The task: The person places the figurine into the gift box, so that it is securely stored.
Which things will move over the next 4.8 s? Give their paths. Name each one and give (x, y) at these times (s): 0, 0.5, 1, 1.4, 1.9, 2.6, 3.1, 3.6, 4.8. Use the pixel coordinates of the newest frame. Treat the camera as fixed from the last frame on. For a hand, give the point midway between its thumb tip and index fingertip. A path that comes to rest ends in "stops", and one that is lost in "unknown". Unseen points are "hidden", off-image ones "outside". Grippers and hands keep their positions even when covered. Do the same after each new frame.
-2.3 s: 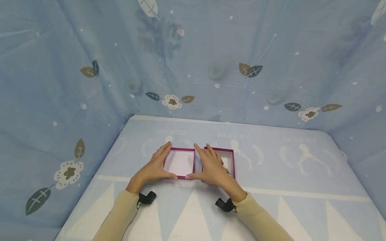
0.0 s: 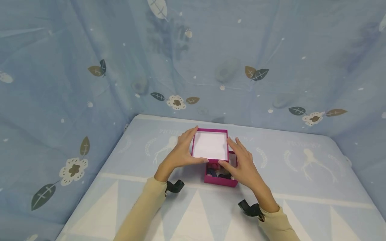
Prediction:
magenta gift box lid: (210, 145) (223, 146) (226, 143) (226, 142) (229, 139) (232, 135) (231, 138) (231, 138) (223, 157)
left hand: (201, 144) (214, 146) (215, 145) (214, 144) (217, 144) (217, 142) (218, 143) (218, 145) (212, 166)
right hand: (222, 152) (233, 150) (237, 146) (239, 146) (241, 144) (242, 145) (241, 146) (240, 147) (230, 169)

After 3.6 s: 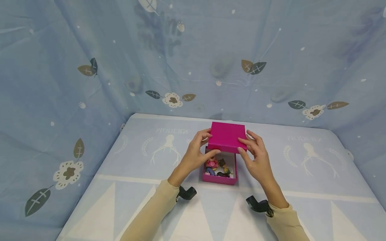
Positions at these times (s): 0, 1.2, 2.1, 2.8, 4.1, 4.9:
magenta gift box lid: (227, 137) (220, 156) (220, 157) (221, 158) (220, 162) (220, 163)
left hand: (214, 144) (209, 165) unknown
right hand: (237, 145) (228, 168) (228, 169) (229, 170) (229, 174) (228, 175)

